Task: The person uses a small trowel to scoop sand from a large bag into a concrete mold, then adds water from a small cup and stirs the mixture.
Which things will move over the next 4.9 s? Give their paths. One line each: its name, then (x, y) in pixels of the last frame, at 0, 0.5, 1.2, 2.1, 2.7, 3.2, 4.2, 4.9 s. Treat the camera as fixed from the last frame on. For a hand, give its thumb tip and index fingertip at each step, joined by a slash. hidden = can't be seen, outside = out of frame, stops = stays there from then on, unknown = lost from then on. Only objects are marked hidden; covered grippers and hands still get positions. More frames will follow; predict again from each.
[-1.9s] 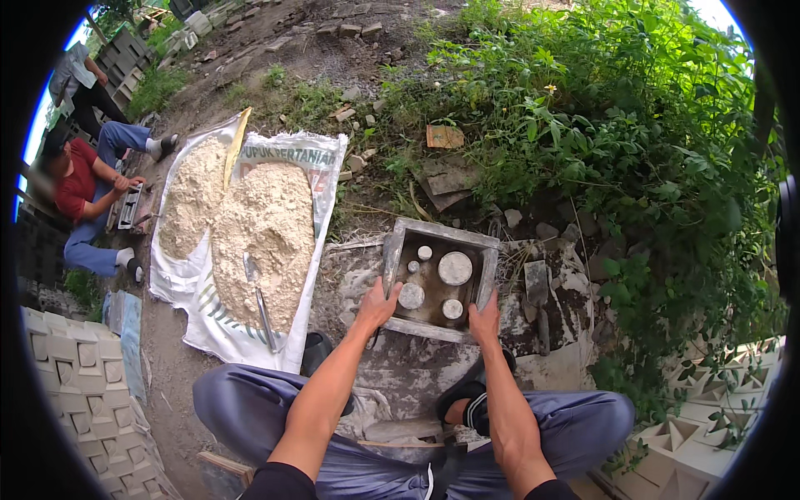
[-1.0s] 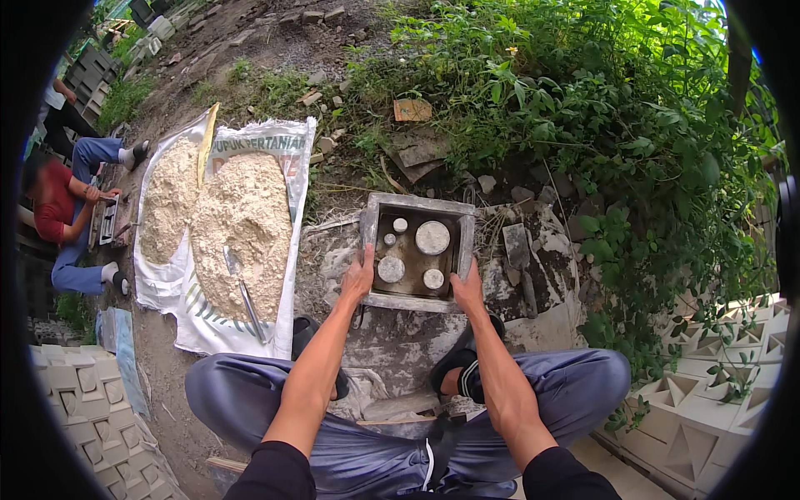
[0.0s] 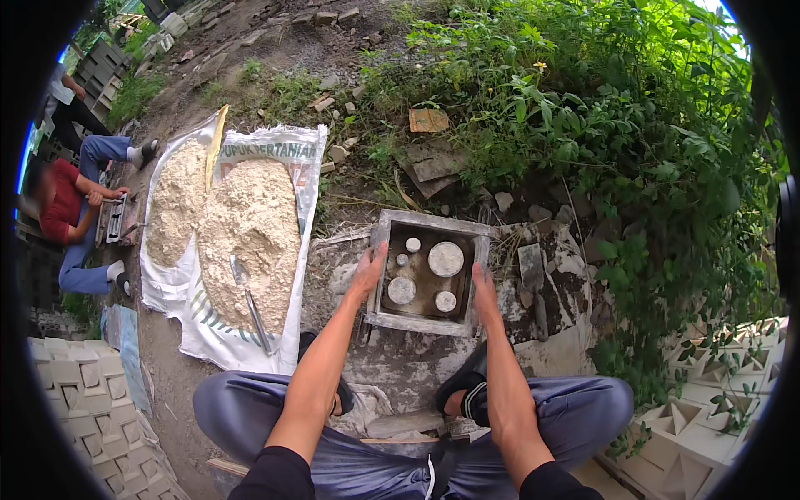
left hand: (383, 241)/(382, 246) (383, 213)/(389, 219) (384, 213)/(386, 221) (366, 266)/(371, 280) (381, 194)/(385, 203) (381, 199)/(381, 211) (334, 271)/(325, 253) (278, 328)/(267, 327)
right hand: (479, 266)/(477, 263) (483, 245)/(472, 244) (484, 238)/(488, 246) (477, 281)/(474, 283) (473, 246)/(488, 244) (475, 247)/(489, 248) (512, 257)/(516, 243) (310, 326)/(305, 318)

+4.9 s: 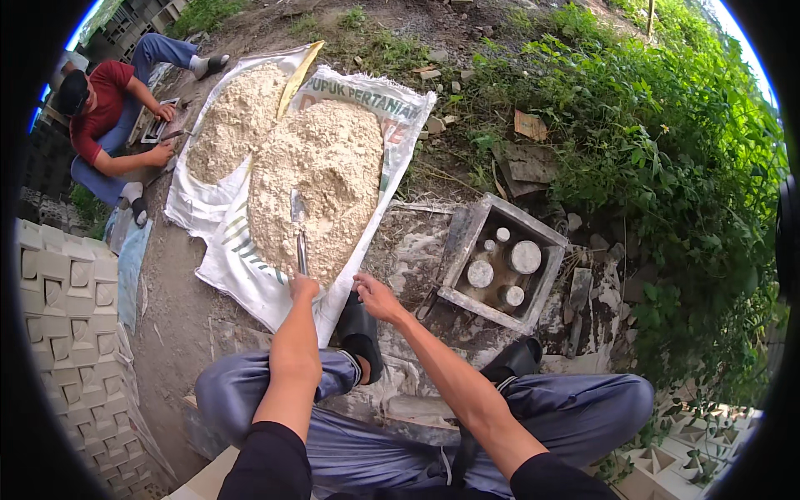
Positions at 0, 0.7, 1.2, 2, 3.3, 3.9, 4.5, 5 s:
square concrete mold with round pegs: (504, 264) (504, 264) (504, 264) (504, 264) (497, 268) (490, 268) (485, 265) (483, 265)
small metal trowel: (300, 240) (300, 231) hidden hidden hidden hidden hidden (551, 323)
left hand: (309, 283)/(296, 279) (287, 223)/(303, 225) (337, 195)/(356, 188) (463, 233)/(427, 233) (464, 238)/(434, 245) (461, 247)/(437, 247) (447, 243)/(428, 241) (440, 236)/(442, 240)
right hand: (358, 289)/(353, 279) (302, 251)/(315, 236) (359, 209)/(365, 192) (580, 246)/(578, 251) (532, 278)/(529, 275) (531, 269)/(531, 270) (521, 252)/(519, 248) (518, 263)/(518, 253)

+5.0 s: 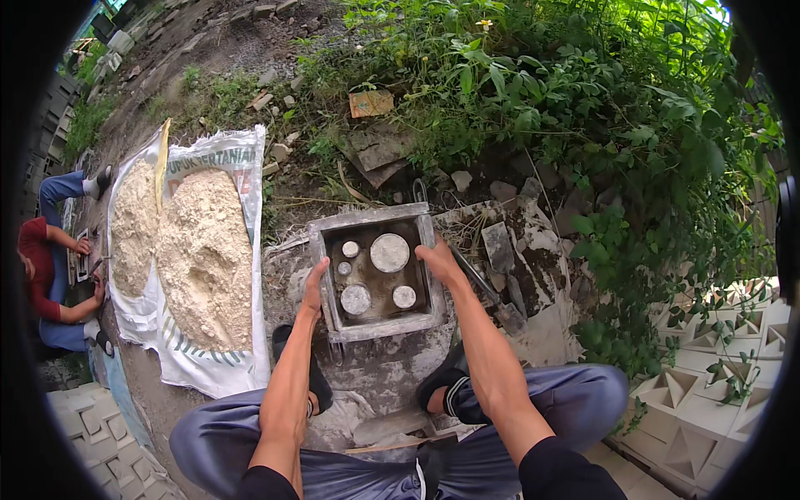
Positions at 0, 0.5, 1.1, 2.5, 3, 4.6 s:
square concrete mold with round pegs: (376, 272) (399, 274) (396, 272) stops
left hand: (324, 261)/(336, 259) (354, 247)/(358, 248) (358, 260)/(351, 259) (345, 269)/(335, 268) (343, 269)/(334, 267) (304, 247)/(306, 253)
right hand: (418, 253)/(421, 238) (445, 268)/(449, 256) (442, 260)/(448, 250) (429, 273)/(447, 253) (426, 272)/(450, 254) (492, 247)/(488, 245)

